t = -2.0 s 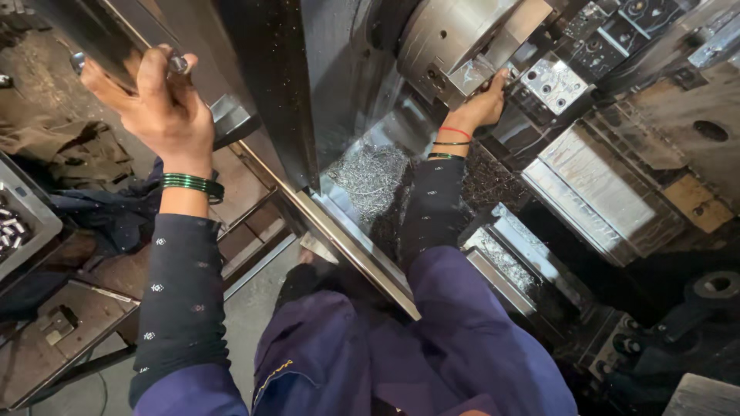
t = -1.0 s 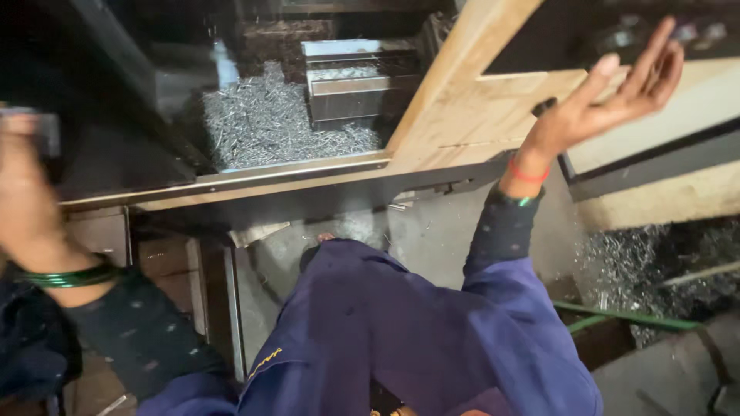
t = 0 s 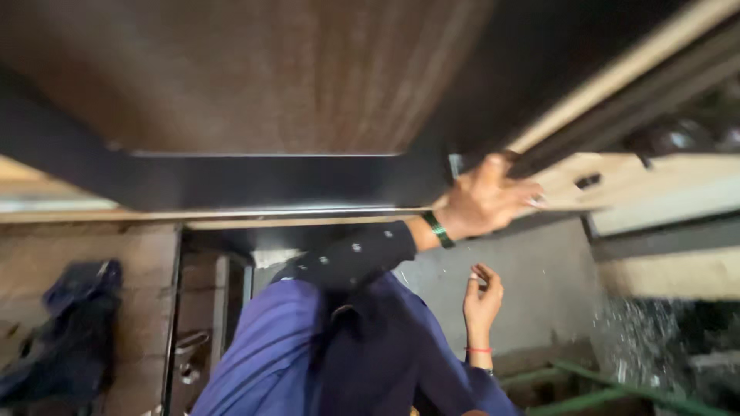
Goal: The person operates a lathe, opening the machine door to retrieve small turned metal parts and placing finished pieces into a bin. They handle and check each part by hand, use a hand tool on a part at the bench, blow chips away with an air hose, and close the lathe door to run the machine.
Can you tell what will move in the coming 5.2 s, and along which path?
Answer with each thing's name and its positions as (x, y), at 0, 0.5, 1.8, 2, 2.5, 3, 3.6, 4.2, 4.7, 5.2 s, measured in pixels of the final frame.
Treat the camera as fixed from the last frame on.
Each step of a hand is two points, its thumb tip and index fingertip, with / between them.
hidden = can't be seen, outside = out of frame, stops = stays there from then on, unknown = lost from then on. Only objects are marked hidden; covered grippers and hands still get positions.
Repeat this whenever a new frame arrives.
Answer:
black sliding lathe door with window: (289, 98) (156, 271) stops
small turned metal sleeve: (535, 202) (373, 224) outside outside outside outside outside outside outside outside
left hand: (527, 203)/(537, 188) (381, 235)/(377, 218) outside outside outside outside outside outside outside outside
right hand: (472, 271)/(479, 262) (321, 254)/(315, 245) outside outside outside outside outside outside outside outside

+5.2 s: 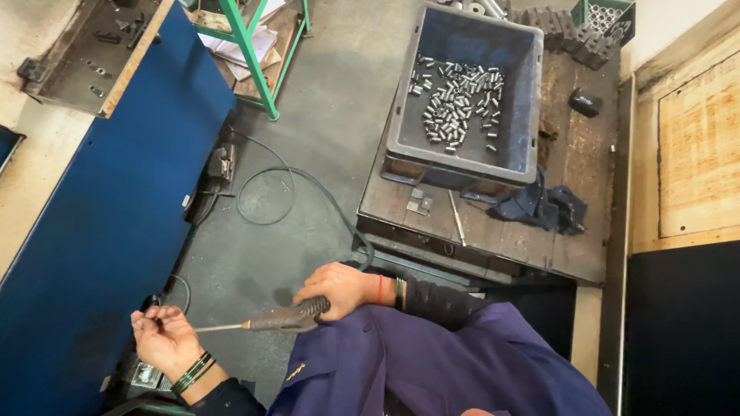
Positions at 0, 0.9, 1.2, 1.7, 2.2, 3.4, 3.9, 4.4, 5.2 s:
small turned metal sleeve: (156, 322) (313, 258) (328, 251) (350, 250) (389, 228) hidden (343, 232) (363, 227) (367, 224)
black air blow gun with hose: (287, 315) (475, 127) (471, 135) stops
slim steel rod tool: (457, 217) (457, 217) (457, 217) (446, 225) (414, 243) (385, 243) (430, 207) (397, 245) (391, 244)
left hand: (138, 311)/(133, 310) (302, 248)/(305, 237) (321, 244)/(324, 235) (349, 243)/(351, 236) (387, 231)/(394, 233) (328, 218)/(330, 220) (334, 223)/(344, 223) (357, 221)/(360, 218) (360, 216)/(368, 220)
right hand: (321, 313)/(298, 299) (456, 130)/(475, 114) (478, 190)/(480, 185) (450, 228)/(442, 237) (414, 253)/(418, 251) (391, 258)/(384, 246) (427, 227)/(416, 224) (400, 255)/(399, 244) (406, 249)/(393, 261)

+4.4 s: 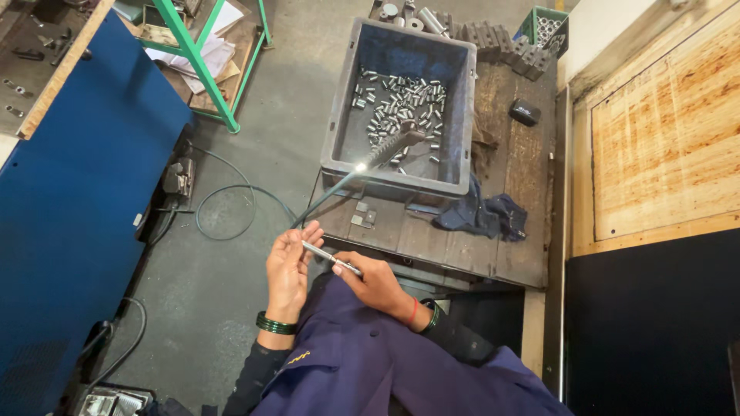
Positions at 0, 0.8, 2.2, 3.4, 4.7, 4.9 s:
small turned metal sleeve: (302, 242) (304, 238) (277, 239) (300, 240) (335, 237) (318, 228)
slim steel rod tool: (332, 259) (327, 258) (314, 265) (329, 257) (349, 252) (338, 246)
left hand: (295, 235)/(299, 233) (295, 230)/(305, 235) (267, 229)/(280, 238) (287, 223)/(294, 221) (324, 226)/(339, 231) (308, 221)/(321, 224)
right hand: (337, 269)/(337, 257) (344, 262)/(331, 275) (505, 203)/(519, 183) (340, 274)/(339, 263) (355, 254)/(349, 273) (349, 257)/(344, 268)

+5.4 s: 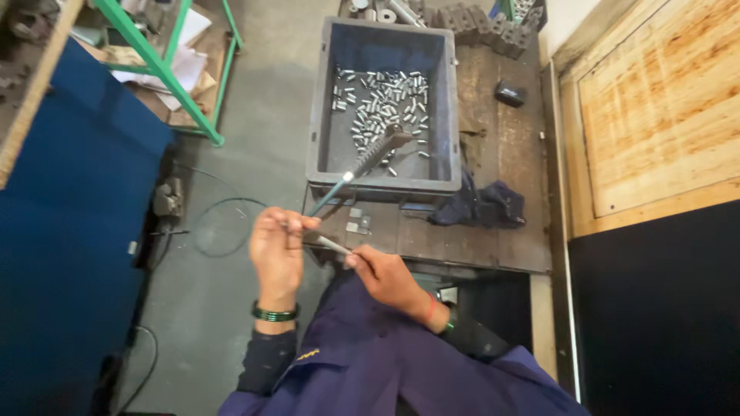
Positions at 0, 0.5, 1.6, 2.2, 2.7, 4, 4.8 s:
small turned metal sleeve: (286, 224) (335, 242) (362, 253) (310, 238) (329, 256) (365, 270) (389, 205)
slim steel rod tool: (335, 246) hidden hidden (459, 252) (431, 221) stops
small flat metal gauge: (358, 221) (358, 221) (358, 221) (358, 221) (358, 221) (374, 262) (377, 247)
left hand: (278, 222)/(291, 221) (323, 234)/(344, 238) (345, 239)/(366, 247) (303, 237)/(314, 231) (325, 261)/(327, 253) (373, 273)/(373, 270) (390, 207)/(391, 196)
right hand: (354, 260)/(351, 263) (368, 282)/(368, 274) (386, 284)/(386, 283) (403, 251)/(406, 246) (365, 250)/(359, 231) (380, 250)/(375, 251) (380, 230)/(381, 219)

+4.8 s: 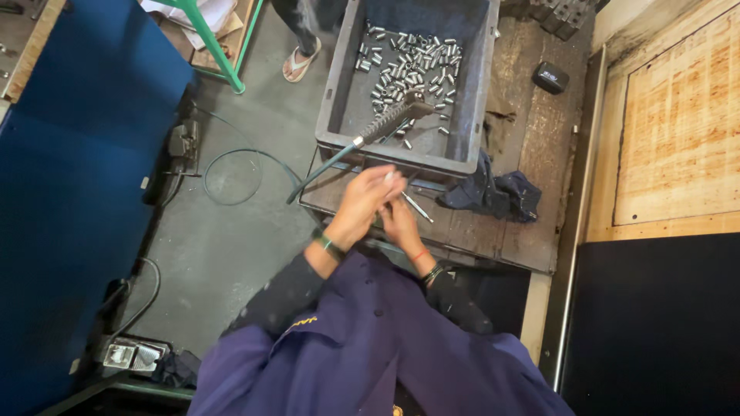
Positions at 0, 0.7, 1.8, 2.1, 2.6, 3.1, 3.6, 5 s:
small flat metal gauge: (362, 213) (359, 193) stops
left hand: (390, 179)/(394, 168) (368, 215)/(378, 210) (324, 237)/(331, 231) (325, 236)/(332, 230) (310, 223)/(315, 214) (130, 256)/outside (118, 280)/(55, 394) outside
right hand: (378, 200)/(381, 190) (402, 217)/(406, 202) (394, 220)/(396, 209) (392, 218)/(394, 208) (395, 218)/(396, 206) (585, 204)/(667, 212) (564, 208)/(676, 255) (237, 156)/(246, 117)

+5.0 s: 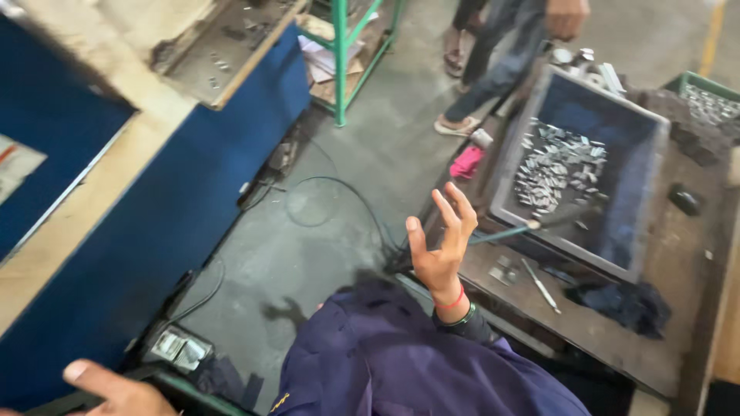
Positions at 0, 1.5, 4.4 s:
blue sliding lathe door with window: (46, 150) outside outside
left hand: (82, 358)/(2, 390) (58, 116)/(55, 142) outside
right hand: (411, 219)/(438, 194) (191, 83)/(191, 66) outside

